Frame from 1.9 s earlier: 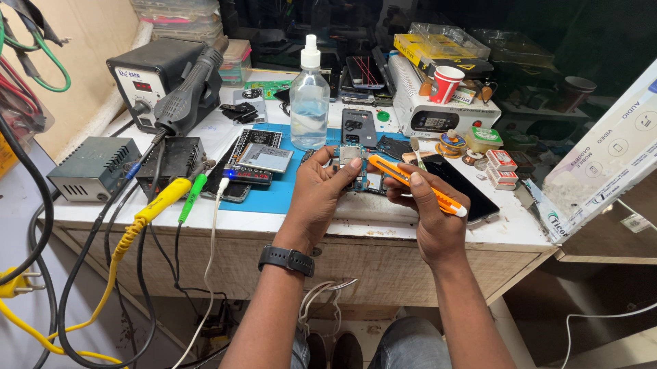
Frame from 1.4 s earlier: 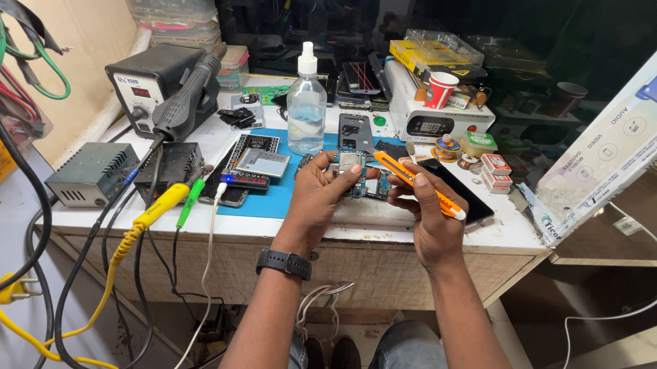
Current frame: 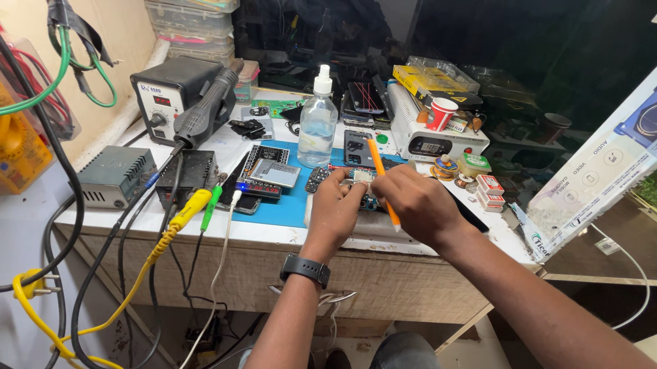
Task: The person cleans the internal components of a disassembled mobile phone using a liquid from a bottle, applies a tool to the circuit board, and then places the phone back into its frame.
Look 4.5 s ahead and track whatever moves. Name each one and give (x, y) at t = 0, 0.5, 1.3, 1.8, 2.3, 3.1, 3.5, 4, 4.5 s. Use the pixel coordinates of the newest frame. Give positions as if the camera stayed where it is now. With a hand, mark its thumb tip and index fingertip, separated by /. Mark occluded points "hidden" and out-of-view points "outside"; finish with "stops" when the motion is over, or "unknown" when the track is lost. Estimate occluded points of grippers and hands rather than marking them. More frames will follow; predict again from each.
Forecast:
orange utility knife: (383, 180) (409, 160) (446, 152) (417, 174) (413, 184) (433, 177) (378, 149) (359, 154) (359, 154)
blue phone circuit board: (359, 184) (361, 187) (358, 186) (353, 185) (354, 185) (352, 181) (350, 178) stops
left hand: (362, 184)/(362, 174) (363, 184)/(362, 173) (360, 182)/(364, 170) (353, 176)/(355, 159) (355, 175)/(360, 159) (360, 174)/(360, 164) (356, 173)/(356, 164) stops
right hand: (384, 192)/(379, 188) (384, 173)/(400, 170) (446, 162)/(440, 150) (427, 189)/(414, 170) (423, 194)/(407, 179) (438, 180)/(440, 154) (386, 163)/(374, 142) (386, 150)/(385, 131) (409, 173)/(417, 162)

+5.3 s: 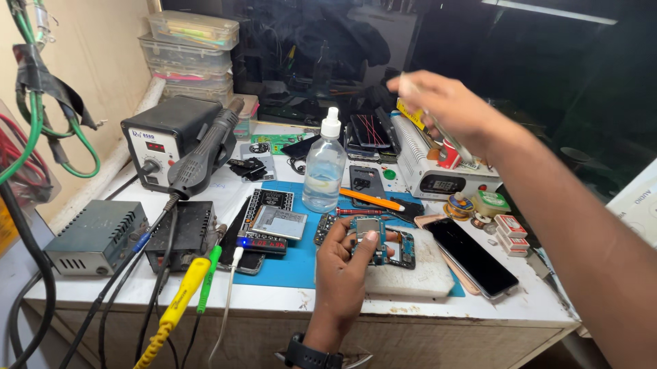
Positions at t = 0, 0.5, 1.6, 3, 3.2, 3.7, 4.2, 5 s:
blue phone circuit board: (368, 238) (366, 238) (369, 236) (379, 248) stops
pale green toothbrush: (439, 125) (297, 76) (376, 62) (434, 177) (429, 188) (444, 181) (450, 178) (435, 191)
left hand: (374, 231)/(376, 218) (371, 229)/(376, 220) (372, 228)/(379, 216) (380, 238)/(393, 234) stops
right hand: (408, 92)/(391, 93) (321, 101)/(317, 106) (336, 98)/(330, 95) (421, 232)/(398, 240) (421, 234)/(397, 241) (415, 234)/(397, 236) (426, 228)/(406, 233) (416, 235)/(398, 241)

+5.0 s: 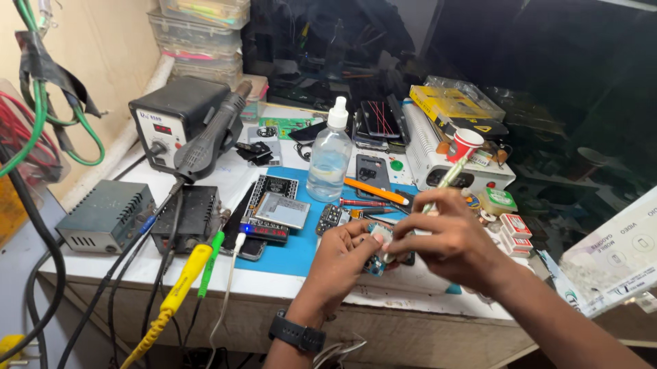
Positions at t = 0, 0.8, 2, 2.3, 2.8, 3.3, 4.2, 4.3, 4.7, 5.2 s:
pale green toothbrush: (431, 205) (472, 179) (434, 194) (426, 199) (429, 202) (473, 181) (432, 208) (472, 193) (467, 200) (460, 208)
right hand: (415, 233)/(395, 239) (435, 216)/(417, 220) (418, 225)/(397, 232) (411, 231)/(393, 233) (416, 231)/(399, 238) (436, 215)/(419, 218) (424, 223)/(411, 222) (431, 208)/(420, 203) (405, 209)/(403, 200) (378, 190)/(379, 183)

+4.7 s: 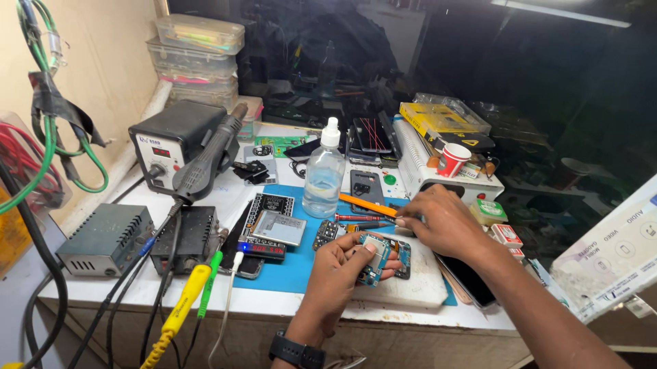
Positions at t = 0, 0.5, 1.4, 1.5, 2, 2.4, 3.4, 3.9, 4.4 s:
orange utility knife: (370, 205) (371, 199) (446, 273) (451, 270) (451, 281) (419, 300) (452, 271) (440, 282) (438, 283)
blue phone circuit board: (374, 257) (374, 254) (366, 244) stops
left hand: (372, 244)/(386, 242) (372, 241)/(384, 238) (367, 232)/(372, 226) (368, 234)/(371, 226) (368, 237)/(366, 219) (385, 246)/(389, 254) (365, 239)/(368, 226) stops
right hand: (402, 224)/(400, 215) (375, 206)/(376, 200) (451, 299)/(451, 289) (460, 297)/(445, 290) (454, 314)/(444, 306) (418, 322)/(405, 316) (457, 277)/(429, 250) (434, 282)/(412, 263) (432, 287)/(412, 266)

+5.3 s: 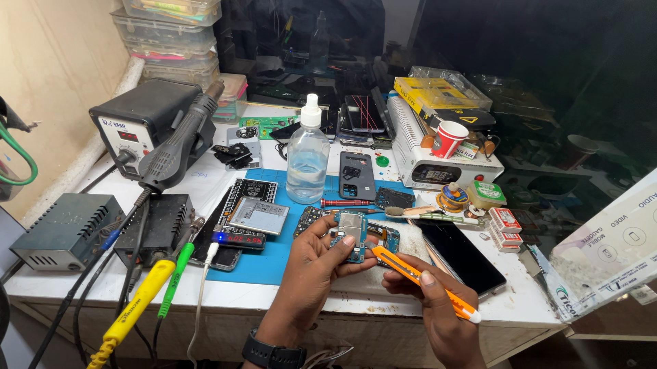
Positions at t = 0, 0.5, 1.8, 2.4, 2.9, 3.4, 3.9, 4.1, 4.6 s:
blue phone circuit board: (349, 235) (351, 237) (351, 235) (351, 236) (352, 237) (355, 240) (357, 243) stops
left hand: (351, 234)/(355, 217) (353, 237)/(359, 224) (350, 235)/(356, 220) (353, 236)/(356, 219) (355, 238)/(361, 220) (356, 239)/(361, 217) (356, 242)/(357, 221) (357, 244)/(358, 222) (357, 243)/(366, 226)
right hand: (431, 275)/(402, 258) (435, 272)/(405, 258) (437, 274)/(410, 255) (434, 273)/(406, 257) (435, 274)/(407, 257) (436, 276)/(407, 261) (438, 277)/(407, 264) (438, 278)/(407, 265) (442, 280)/(409, 271)

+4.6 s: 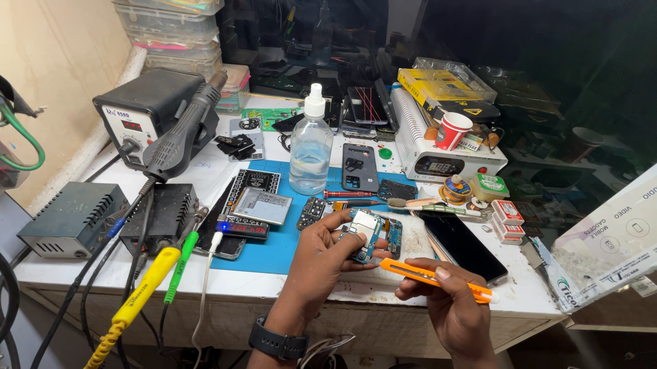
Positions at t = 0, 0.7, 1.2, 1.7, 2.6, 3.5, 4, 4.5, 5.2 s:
orange utility knife: (437, 280) (447, 255) (414, 215) (369, 194) stops
blue phone circuit board: (362, 235) (351, 228) (348, 231) (348, 229) (346, 226) (345, 227) (344, 225) (353, 228) (355, 236)
pale green toothbrush: (434, 207) (434, 207) (434, 207) (423, 213) (357, 61) (342, 87) (358, 72) (408, 191) (402, 184)
left hand: (362, 233)/(370, 217) (352, 225)/(357, 213) (351, 229)/(355, 217) (350, 228)/(354, 215) (348, 225)/(355, 216) (346, 224)/(353, 214) (345, 223)/(351, 213) (349, 224)/(362, 215) (356, 233)/(367, 218)
right hand: (445, 271)/(412, 263) (467, 269)/(446, 241) (420, 230)/(414, 205) (421, 214)/(425, 207) (304, 60)/(311, 76) (300, 83)/(297, 97) (310, 77)/(305, 80) (386, 228)/(367, 228) (386, 217)/(371, 219)

